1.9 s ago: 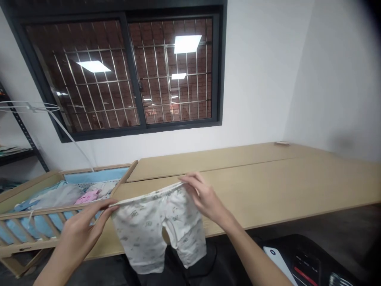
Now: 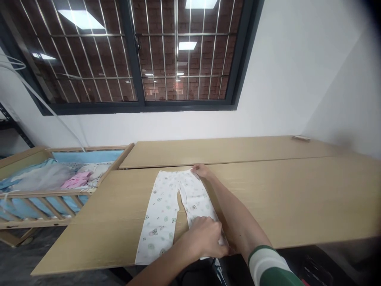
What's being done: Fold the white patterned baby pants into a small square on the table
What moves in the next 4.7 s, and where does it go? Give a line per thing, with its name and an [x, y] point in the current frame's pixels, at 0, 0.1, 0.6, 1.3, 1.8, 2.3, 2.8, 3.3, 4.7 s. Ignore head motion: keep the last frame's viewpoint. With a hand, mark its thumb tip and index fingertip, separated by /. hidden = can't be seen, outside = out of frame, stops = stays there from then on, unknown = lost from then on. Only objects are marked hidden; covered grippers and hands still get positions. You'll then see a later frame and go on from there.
white patterned baby pants: [176, 208] [176, 209] [174, 210] [156, 219] [149, 224] [159, 221] [159, 221] [159, 221] [173, 192]
left hand: [231, 251]/[218, 242] [234, 259]/[220, 243] [222, 248]/[220, 247] [144, 252]/[145, 261] [144, 259]/[143, 247] [157, 273]/[157, 251] [155, 270]/[158, 251] [168, 259]/[171, 244] [166, 173]/[166, 173]
right hand: [191, 170]/[192, 170] [191, 171]/[192, 170] [192, 169]/[193, 167] [161, 168]/[162, 163] [139, 191]/[140, 176] [148, 235]/[139, 219] [159, 184]/[157, 175] [170, 189]/[166, 182] [178, 175]/[177, 173]

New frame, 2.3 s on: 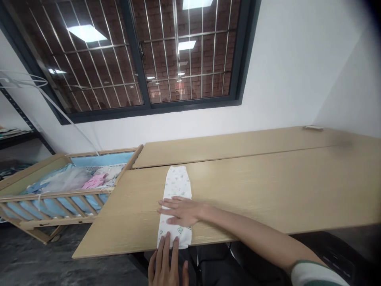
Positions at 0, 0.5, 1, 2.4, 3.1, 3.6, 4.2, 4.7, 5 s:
white patterned baby pants: [176, 205] [176, 205] [176, 205] [186, 186] [185, 186] [185, 186] [189, 189] [191, 192] [190, 188]
left hand: [178, 256]/[177, 237] [177, 254]/[178, 237] [187, 243]/[189, 231] [178, 170]/[177, 170] [194, 210]/[190, 200] [194, 212]/[188, 196] [180, 202]/[183, 202] [179, 195]/[178, 197] [177, 183]/[176, 185]
right hand: [168, 223]/[158, 211] [172, 180]/[169, 172] [183, 183]/[178, 177] [188, 171]/[187, 169] [172, 199]/[165, 194] [175, 179]/[171, 171] [201, 210]/[195, 195] [200, 190]/[200, 189] [198, 183]/[201, 184]

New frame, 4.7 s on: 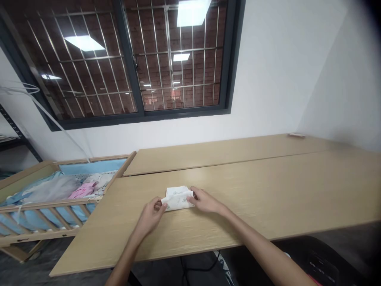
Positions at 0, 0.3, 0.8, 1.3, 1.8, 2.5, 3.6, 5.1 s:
white patterned baby pants: [178, 199] [178, 195] [177, 196] [177, 195] [178, 194] [177, 197] [176, 201] outside
left hand: [167, 203]/[166, 205] [166, 190]/[165, 192] [175, 192]/[167, 180] [179, 206]/[171, 191] [178, 206]/[174, 190] [169, 202]/[165, 197] [190, 220]/[181, 205] unknown
right hand: [188, 197]/[188, 196] [187, 189]/[190, 191] [184, 192]/[182, 179] [184, 201]/[181, 188] [187, 204]/[181, 189] [174, 187]/[174, 177] [175, 193]/[170, 185] outside/[110, 281]

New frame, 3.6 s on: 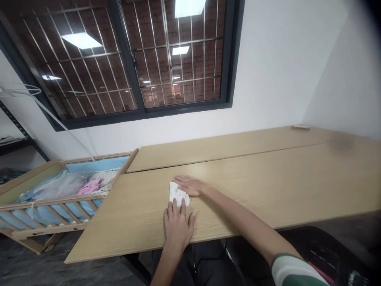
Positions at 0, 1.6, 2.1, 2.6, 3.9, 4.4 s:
white patterned baby pants: [179, 195] [114, 282] outside [155, 285] [186, 199] [183, 198]
right hand: [178, 186]/[172, 180] [105, 276]/[119, 266] outside/[118, 270] [193, 216]/[185, 212] [197, 166]/[195, 167] [195, 167]/[196, 166]

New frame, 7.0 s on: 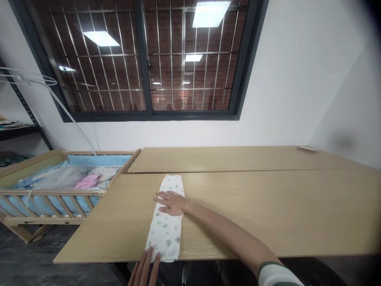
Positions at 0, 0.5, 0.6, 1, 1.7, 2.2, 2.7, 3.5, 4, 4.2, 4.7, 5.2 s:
white patterned baby pants: [167, 218] [167, 218] [167, 218] [167, 218] [195, 252] [202, 247] [189, 206] [189, 218] [189, 218] [189, 218] [187, 222] [192, 233]
right hand: [159, 209]/[155, 198] [169, 185]/[167, 178] [175, 185]/[172, 178] [183, 194]/[178, 186] [210, 276]/[202, 270] [213, 241]/[206, 237] [194, 184]/[190, 185] [175, 243]/[164, 229] [180, 207]/[174, 196] [180, 204]/[175, 194] [200, 254]/[194, 230] [207, 247]/[202, 245]

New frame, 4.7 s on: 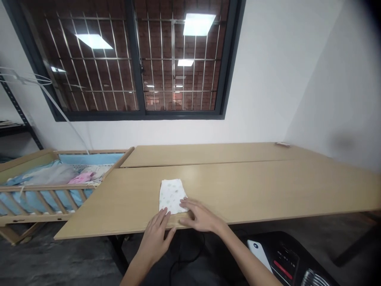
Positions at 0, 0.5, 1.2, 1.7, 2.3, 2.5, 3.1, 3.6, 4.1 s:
white patterned baby pants: [173, 196] [176, 204] [178, 194] [177, 193] [177, 194] [178, 194] [172, 192] stops
left hand: [173, 229]/[171, 212] [165, 221]/[167, 217] [167, 187]/[167, 186] [182, 197]/[176, 185] [180, 203]/[173, 188] [178, 205]/[172, 189] [165, 196]/[161, 191] [168, 200]/[163, 196] [182, 216]/[174, 205]
right hand: [182, 219]/[179, 204] [188, 213]/[185, 212] [187, 185]/[187, 183] [176, 195]/[173, 186] [185, 198]/[183, 185] [188, 202]/[182, 188] [175, 181]/[175, 172] [170, 185]/[169, 176] [163, 206]/[155, 199]

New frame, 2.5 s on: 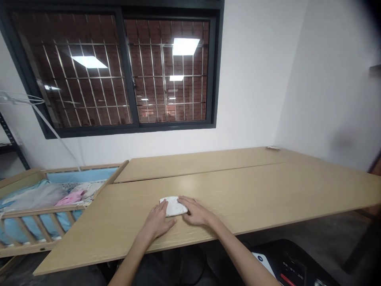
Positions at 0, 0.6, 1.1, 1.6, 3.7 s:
white patterned baby pants: [174, 207] [167, 205] [167, 210] [165, 208] hidden
left hand: [174, 218]/[168, 201] [160, 209]/[156, 204] [163, 214]/[158, 210] [179, 230]/[171, 219] unknown
right hand: [185, 214]/[178, 199] [170, 193]/[170, 182] [166, 197]/[164, 187] [158, 220]/[150, 214] unknown

